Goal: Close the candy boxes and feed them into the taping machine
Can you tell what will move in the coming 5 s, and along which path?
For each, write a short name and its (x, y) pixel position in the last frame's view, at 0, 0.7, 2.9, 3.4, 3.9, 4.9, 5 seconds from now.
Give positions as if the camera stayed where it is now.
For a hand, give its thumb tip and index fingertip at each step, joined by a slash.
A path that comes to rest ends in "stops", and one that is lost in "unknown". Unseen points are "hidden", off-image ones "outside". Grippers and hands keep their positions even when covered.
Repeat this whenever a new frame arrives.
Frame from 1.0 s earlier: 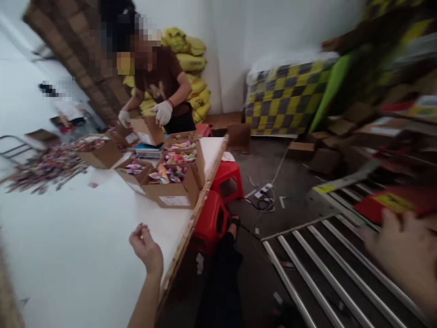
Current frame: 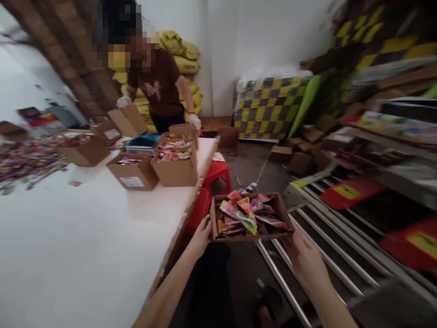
small cardboard candy box: (249, 218) (328, 260) hidden hidden hidden hidden hidden
small cardboard candy box: (175, 163) (175, 163) (160, 193) (216, 214) (354, 267) (351, 259) (347, 259)
left hand: (212, 219)/(216, 212) (314, 276)/(314, 260) (139, 191)/(140, 192) unknown
right hand: (290, 227)/(281, 216) (355, 288)/(349, 260) (207, 205)/(209, 192) unknown

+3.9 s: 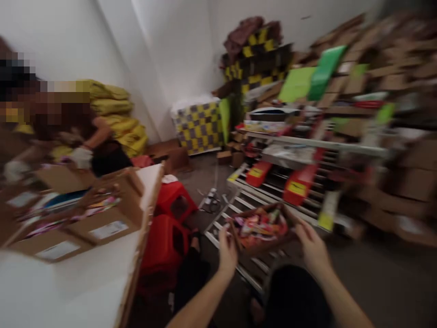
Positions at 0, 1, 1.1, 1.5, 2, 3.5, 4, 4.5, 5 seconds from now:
small cardboard candy box: (259, 231) (258, 226) (256, 227) (249, 233) (250, 220) hidden hidden hidden hidden
small cardboard candy box: (109, 219) (109, 219) (109, 219) (109, 219) (109, 219) (192, 228) (255, 234) (253, 232) (250, 233)
left hand: (235, 236)/(233, 228) (247, 238)/(235, 219) (247, 238)/(236, 220) (240, 236)/(238, 226) (232, 241)/(237, 237) (160, 249)/(163, 237) (239, 256)/(233, 234) (248, 255)/(245, 247) (249, 260)/(248, 257)
right hand: (297, 225)/(294, 218) (247, 229)/(248, 229) (246, 227)/(250, 232) (252, 229)/(262, 211) (239, 259)/(241, 228) (208, 213)/(210, 202) (283, 233)/(283, 219) (280, 230)/(274, 214) (266, 234)/(262, 230)

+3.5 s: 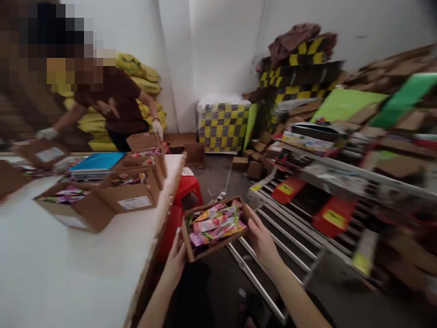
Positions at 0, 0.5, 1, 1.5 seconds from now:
small cardboard candy box: (215, 227) (307, 258) (300, 247) (294, 244)
left hand: (185, 241)/(183, 228) (276, 274)/(269, 247) (284, 274)/(277, 264) (287, 281)/(280, 276)
right hand: (248, 219)/(245, 206) (332, 263)/(326, 246) (329, 258)/(316, 238) (308, 258)/(298, 251)

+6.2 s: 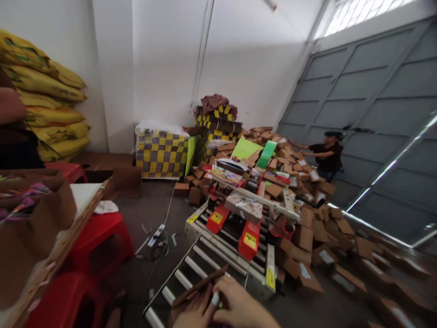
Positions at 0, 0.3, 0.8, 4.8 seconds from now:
small cardboard candy box: (199, 297) (208, 314) (209, 312) hidden
small cardboard candy box: (24, 235) (24, 235) (24, 235) outside
right hand: (218, 317)/(210, 293) (224, 322)/(216, 293) (220, 292)/(222, 281) (220, 293)/(223, 272)

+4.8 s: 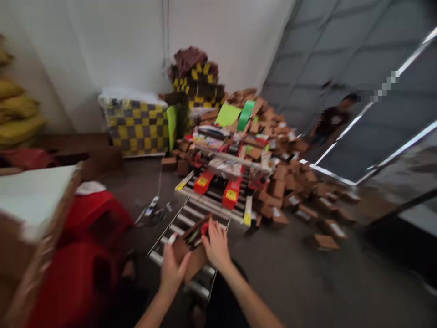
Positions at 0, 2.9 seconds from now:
left hand: (188, 256)/(175, 240) (165, 251)/(172, 246)
right hand: (205, 237)/(207, 222) (225, 227)/(217, 219)

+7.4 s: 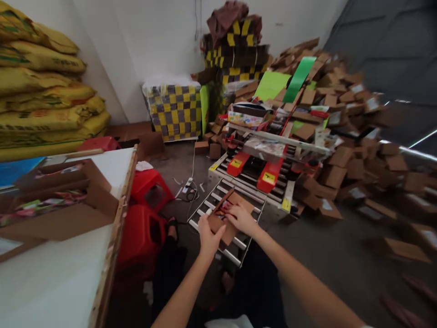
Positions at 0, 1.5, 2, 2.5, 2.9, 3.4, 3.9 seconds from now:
small cardboard candy box: (61, 212) (47, 210) (97, 212) (239, 216) (237, 210) (232, 202) (236, 201)
right hand: (225, 217)/(222, 217) (84, 195)/(104, 184) unknown

